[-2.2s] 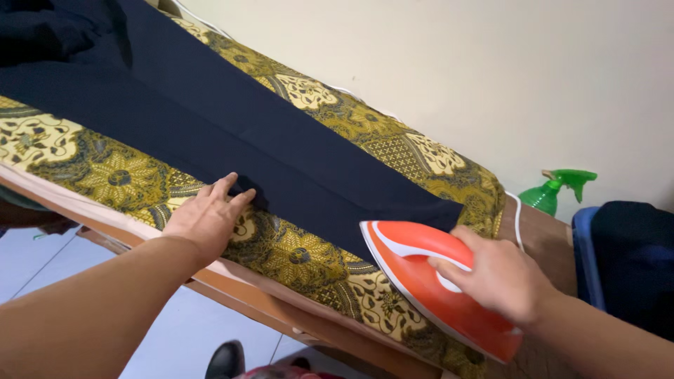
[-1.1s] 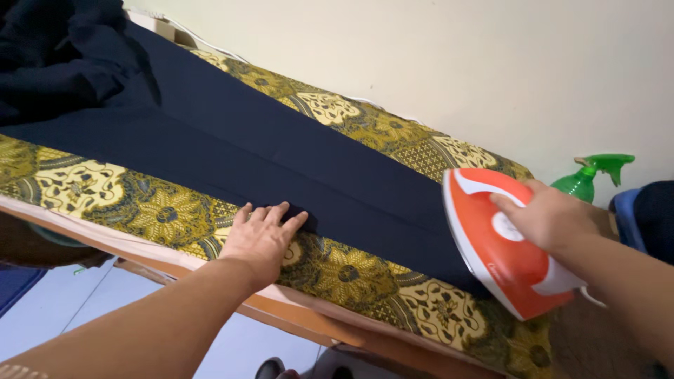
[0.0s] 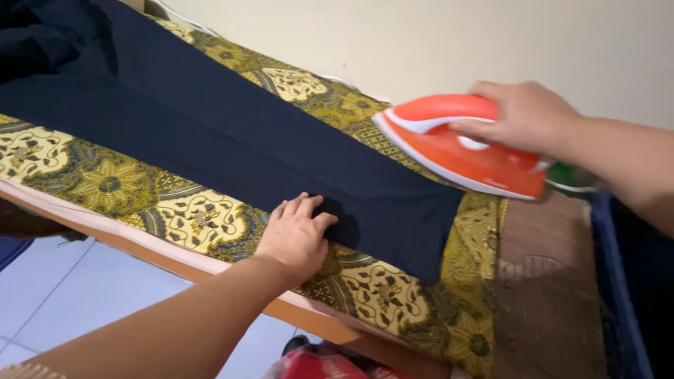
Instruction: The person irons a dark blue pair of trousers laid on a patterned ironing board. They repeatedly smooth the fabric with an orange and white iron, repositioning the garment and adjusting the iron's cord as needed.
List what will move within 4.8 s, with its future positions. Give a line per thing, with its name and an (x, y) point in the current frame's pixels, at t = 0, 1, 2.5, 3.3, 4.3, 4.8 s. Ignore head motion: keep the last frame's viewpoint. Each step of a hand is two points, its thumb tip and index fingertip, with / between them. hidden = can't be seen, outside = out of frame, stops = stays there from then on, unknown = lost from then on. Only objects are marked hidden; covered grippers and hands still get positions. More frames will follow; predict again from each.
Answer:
orange and white iron: (463, 147) (466, 173) (469, 190) (465, 160) (477, 163) (428, 187)
dark blue trousers: (205, 121) (205, 121) (266, 139) (266, 140) (276, 132) (253, 126)
left hand: (323, 242)/(331, 217) (447, 260)/(425, 248) (438, 256)/(434, 247) (441, 262)/(439, 242) (431, 269)/(437, 245) (307, 213)/(301, 202)
right hand: (456, 131)/(468, 110) (447, 150)/(467, 129) (457, 170)/(463, 148) (448, 140)/(461, 118) (459, 141)/(471, 123) (415, 170)/(422, 145)

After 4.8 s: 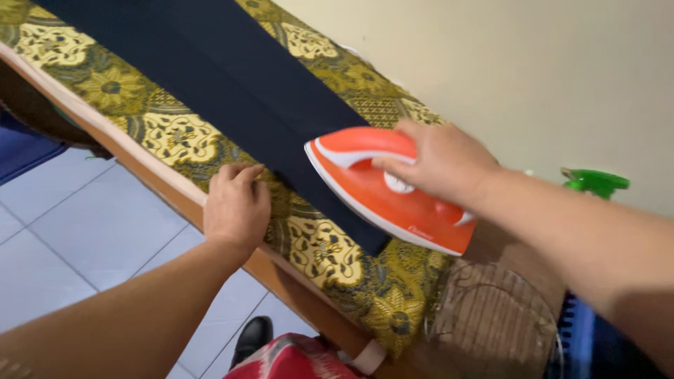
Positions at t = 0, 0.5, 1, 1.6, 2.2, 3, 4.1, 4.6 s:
orange and white iron: (390, 187) (397, 209) (402, 211) (412, 214) (437, 196) (429, 222) (385, 177) (358, 192)
left hand: (263, 181)/(261, 168) (274, 205)/(265, 177) (273, 212)/(257, 156) (275, 211)/(266, 160) (269, 209)/(260, 155) (266, 215)/(259, 158) (265, 217)/(239, 152) (249, 206)/(236, 145)
right hand: (380, 166)/(397, 143) (383, 189)/(401, 167) (385, 190)/(406, 167) (398, 195)/(415, 171) (455, 199)/(438, 173) (464, 230)/(433, 203) (370, 152)/(388, 141) (340, 168)/(365, 152)

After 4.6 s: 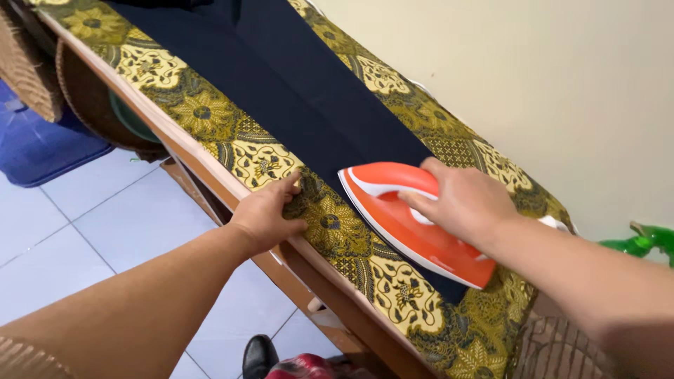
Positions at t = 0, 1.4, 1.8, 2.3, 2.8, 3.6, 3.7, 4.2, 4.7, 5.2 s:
orange and white iron: (417, 221) (345, 160) (328, 144) (317, 148) (303, 147) (309, 159) (302, 155) (308, 162) (313, 166) (326, 180)
left hand: (303, 227)/(294, 168) (255, 197)/(264, 170) (249, 198)/(261, 175) (218, 131)/(225, 121) (186, 119)/(217, 92) (193, 115)/(210, 92) stops
right hand: (402, 197)/(424, 181) (323, 132)/(345, 113) (304, 117)/(326, 98) (296, 123)/(322, 112) (289, 126)/(316, 115) (296, 139)/(321, 127) (285, 135)/(311, 122) (293, 137)/(316, 126) (298, 140)/(322, 134) (312, 155)/(337, 147)

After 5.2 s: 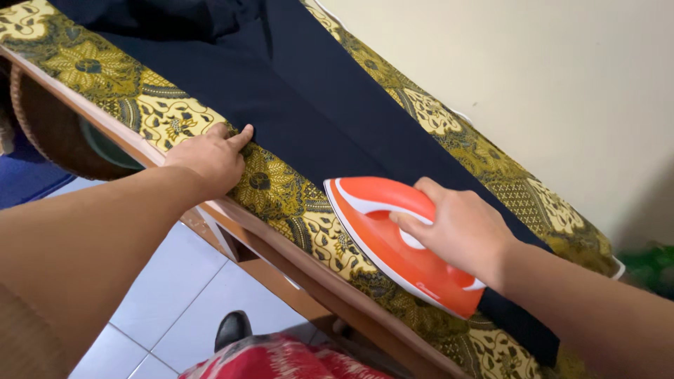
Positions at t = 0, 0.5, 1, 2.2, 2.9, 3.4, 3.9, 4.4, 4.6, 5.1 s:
orange and white iron: (405, 242) (422, 252) (392, 141) (351, 191) (364, 227) (377, 242) (360, 219) (304, 185) (340, 210) (341, 209)
dark blue trousers: (316, 111) (316, 111) (316, 111) (316, 111) (361, 152) (366, 158) (356, 133) (349, 100) (355, 124) (361, 121)
left hand: (235, 155)/(250, 127) (227, 154)/(245, 125) (237, 156)/(228, 106) (222, 130)/(208, 114) (206, 114)/(196, 119) (168, 102)/(167, 109) (139, 102)/(138, 104) (161, 102)/(147, 97) (157, 106)/(147, 105) (167, 99)/(153, 99)
right hand: (393, 216)/(411, 200) (413, 228)/(430, 213) (386, 117)/(405, 97) (331, 165)/(355, 140) (349, 205)/(371, 179) (366, 221)/(386, 196) (350, 201)/(365, 170) (283, 162)/(307, 138) (327, 190)/(346, 167) (326, 186)/(347, 160)

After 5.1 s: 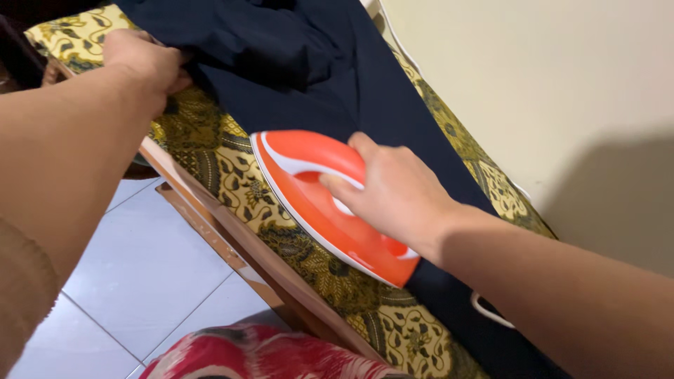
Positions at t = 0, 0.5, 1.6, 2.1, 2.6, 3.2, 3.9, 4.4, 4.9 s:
orange and white iron: (334, 205) (320, 199) (349, 209) (355, 223) (356, 209) (382, 220) (378, 244) (446, 319) (512, 247)
dark blue trousers: (374, 121) (367, 115) (376, 118) (373, 128) (319, 109) stops
left hand: (186, 56)/(171, 52) (171, 56)/(159, 54) (203, 68)/(192, 76) (181, 61)/(173, 66) (195, 78)/(182, 45) (210, 108)/(212, 57) (230, 130)/(233, 86) (252, 171)/(244, 125) (287, 197)/(291, 156)
right hand: (324, 179)/(351, 158) (310, 170)/(338, 146) (337, 183)/(362, 154) (347, 196)/(372, 167) (342, 183)/(369, 154) (371, 192)/(400, 165) (371, 212)/(394, 204) (442, 295)/(457, 283) (515, 218)/(529, 207)

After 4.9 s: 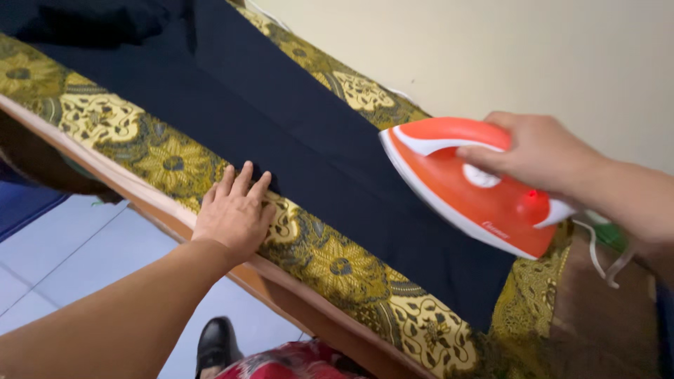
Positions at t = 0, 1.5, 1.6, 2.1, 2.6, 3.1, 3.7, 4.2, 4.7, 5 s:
orange and white iron: (474, 183) (453, 280) (466, 280) (472, 212) (446, 192) (477, 214) (510, 225) (542, 226) (488, 211) (429, 189)
dark blue trousers: (269, 121) (269, 121) (269, 121) (269, 121) (269, 121) (269, 121) (269, 121) (282, 146) (277, 148) (279, 138)
left hand: (272, 207)/(266, 171) (274, 217)/(270, 189) (273, 213)/(272, 192) (288, 226)/(272, 189) (298, 233)/(279, 189) (295, 230)/(276, 187) (386, 253)/(388, 228) (431, 281)/(425, 276) (429, 288)/(431, 286) (440, 321)/(443, 303)
right hand: (464, 156)/(477, 145) (446, 260)/(462, 244) (455, 257)/(469, 241) (459, 185)/(472, 172) (435, 167)/(453, 154) (468, 190)/(483, 172) (495, 197)/(512, 180) (534, 193)/(551, 189) (480, 184)/(498, 171) (418, 177)/(431, 156)

